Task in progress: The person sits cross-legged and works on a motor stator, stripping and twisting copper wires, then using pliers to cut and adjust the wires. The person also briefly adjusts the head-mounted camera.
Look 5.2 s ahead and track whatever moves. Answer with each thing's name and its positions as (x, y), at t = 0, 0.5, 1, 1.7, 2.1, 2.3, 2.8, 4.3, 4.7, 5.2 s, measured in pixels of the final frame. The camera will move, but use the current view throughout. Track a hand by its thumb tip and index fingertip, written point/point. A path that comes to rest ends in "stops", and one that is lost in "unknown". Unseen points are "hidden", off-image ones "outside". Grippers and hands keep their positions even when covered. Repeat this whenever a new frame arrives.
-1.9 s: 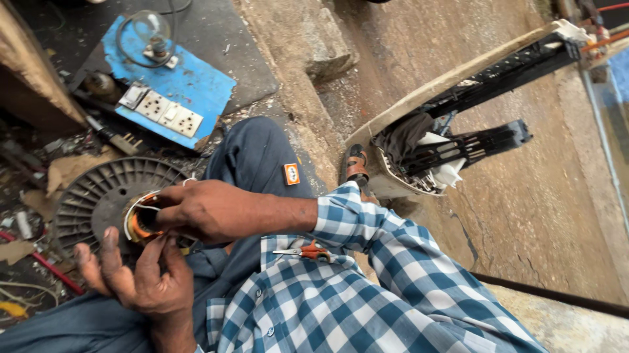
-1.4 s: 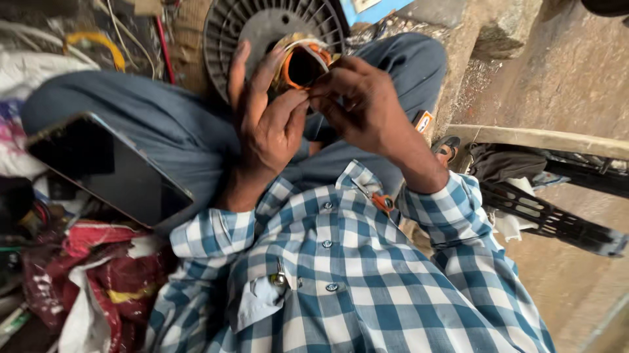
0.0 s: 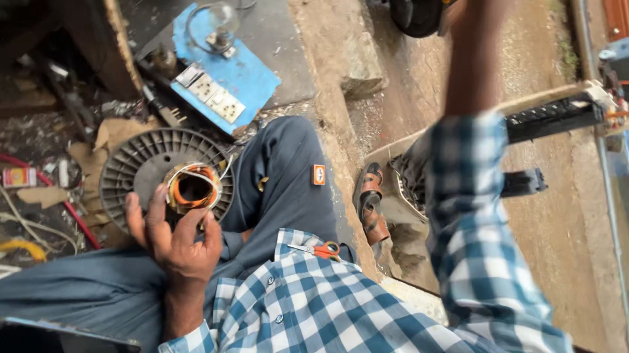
copper-wound motor stator: (193, 189) (201, 185) (199, 166) (197, 172) (195, 171) (195, 171) (196, 176) (226, 171) (217, 178) (215, 190)
left hand: (209, 206)/(205, 203) (214, 208)/(210, 209) (210, 191)/(204, 190) (216, 190)/(210, 191) (192, 190)/(182, 182) (186, 171)/(178, 165) (180, 157)/(179, 150) (206, 149)/(206, 142) (181, 168)/(183, 158) (140, 169)/(134, 168)

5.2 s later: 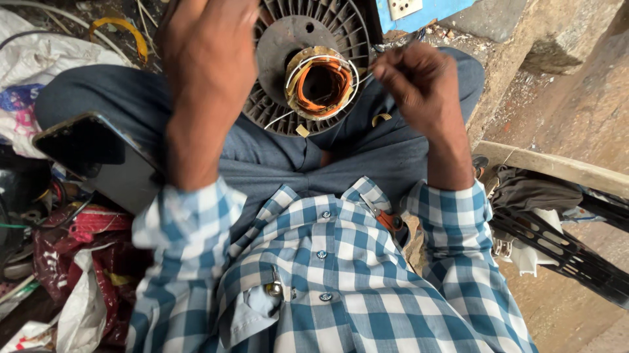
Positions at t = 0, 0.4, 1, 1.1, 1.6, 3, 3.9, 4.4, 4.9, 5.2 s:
copper-wound motor stator: (319, 83) (319, 83) (319, 83) (319, 83) (319, 83) (319, 83) (319, 93) (322, 99) (322, 99) (326, 109)
right hand: (379, 66)/(399, 73) (418, 62)/(423, 70) (321, 140)/(338, 111) (320, 138)/(333, 114) (295, 150)/(271, 133) (344, 165)/(349, 157) (363, 90)/(363, 79) (449, 75)/(459, 77) (364, 138)/(365, 109) (357, 130)/(353, 100)

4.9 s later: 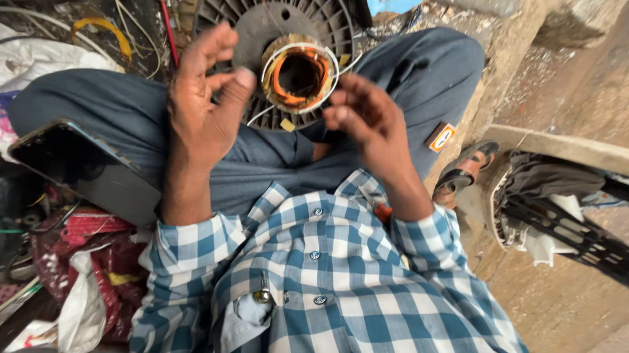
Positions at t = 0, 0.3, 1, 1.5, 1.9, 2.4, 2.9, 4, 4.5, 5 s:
copper-wound motor stator: (299, 75) (303, 84) (380, 214) (403, 220) (384, 219) (382, 221) (404, 229) (376, 247) (367, 254) (373, 259)
left hand: (255, 82)/(214, 22) (300, 134)/(301, 37) (410, 266)/(393, 167) (429, 273)/(454, 275) (403, 287)/(405, 281) (392, 300)/(395, 299) (377, 295)/(390, 294) (402, 315)/(413, 305) (371, 303)/(388, 306) (377, 333)/(391, 327)
right hand: (343, 112)/(343, 82) (334, 103)/(329, 72) (446, 247)/(373, 168) (446, 261)/(407, 179) (450, 264)/(398, 185) (438, 272)/(398, 188) (382, 278)/(463, 205) (357, 296)/(410, 229) (348, 305)/(405, 237) (361, 313)/(409, 236)

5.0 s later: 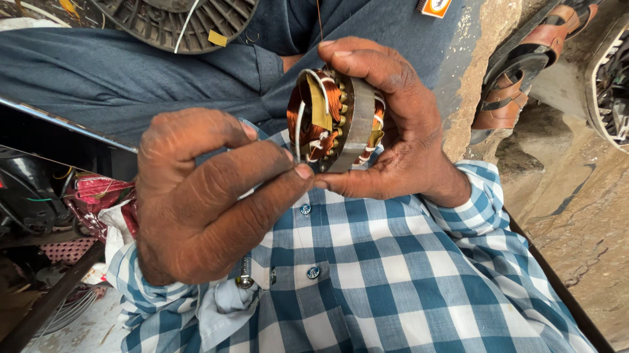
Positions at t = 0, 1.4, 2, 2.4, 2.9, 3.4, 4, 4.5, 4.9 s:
copper-wound motor stator: (336, 122) (351, 125) (343, 127) (334, 124) (327, 132) (356, 158) (346, 189) (356, 183) (361, 177)
left hand: (305, 186)/(310, 172) (328, 158)/(336, 143) (332, 170)/(337, 161) (322, 167)/(328, 155) (319, 181)/(351, 152) (366, 201)/(370, 186) (346, 228)/(360, 217) (356, 214)/(363, 212) (371, 214)/(369, 208)
right hand: (322, 181)/(344, 63) (332, 184)/(360, 69) (328, 182)/(354, 77) (313, 178)/(343, 79) (320, 191)/(309, 96) (359, 207)/(338, 132) (365, 222)/(324, 169) (366, 225)/(333, 167) (377, 223)/(336, 158)

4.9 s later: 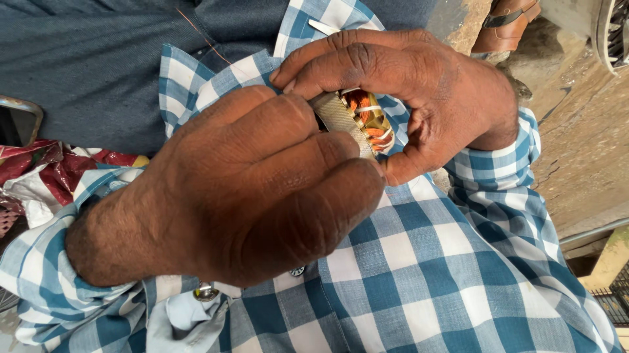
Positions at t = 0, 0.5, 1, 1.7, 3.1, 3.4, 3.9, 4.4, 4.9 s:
copper-wound motor stator: (346, 125) (347, 120) (342, 117) (354, 123) (363, 53) outside outside (337, 26) outside
left hand: (363, 186)/(362, 178) (348, 167)/(365, 147) (386, 160)/(391, 137) (307, 178)/(317, 165) (310, 147)/(294, 103) (324, 70)/(315, 32) (382, 55)/outside (336, 79)/(338, 31) (332, 62)/outside
right hand: (366, 184)/(305, 93) (374, 173)/(312, 87) (359, 175)/(301, 89) (379, 170)/(326, 81) (346, 123)/outside (315, 74)/outside (312, 38)/outside (367, 77)/outside (354, 26)/outside

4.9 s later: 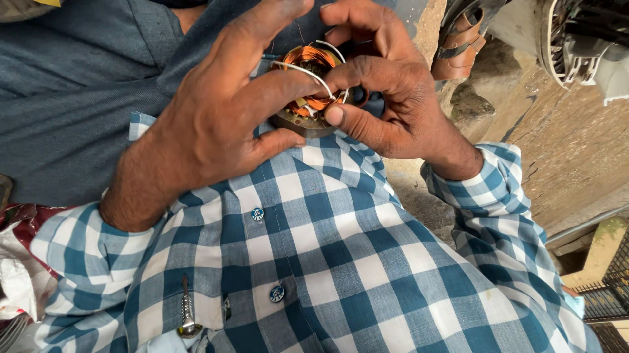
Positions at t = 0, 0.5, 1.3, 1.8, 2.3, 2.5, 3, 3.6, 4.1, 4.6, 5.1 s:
copper-wound motor stator: (309, 90) (307, 82) (318, 72) (320, 83) (324, 80) (328, 73) (327, 71) (325, 70) (327, 72) (327, 82) (323, 83)
left hand: (312, 141)/(316, 92) (300, 121)/(299, 110) (312, 117)/(325, 84) (310, 118)/(315, 103) (318, 120)/(319, 99) (334, 116)/(328, 101) (308, 102)/(312, 86) (333, 129)/(332, 121) (330, 132)/(324, 122) (316, 135)/(308, 123) (301, 137)/(297, 131)
right hand: (329, 117)/(322, 92) (325, 104)/(317, 84) (329, 104)/(329, 79) (322, 105)/(328, 82) (346, 95)/(339, 82) (343, 93)/(340, 77) (345, 91)/(343, 69) (336, 102)/(336, 75) (344, 99)/(341, 78) (349, 122)/(341, 88) (347, 129)/(335, 82)

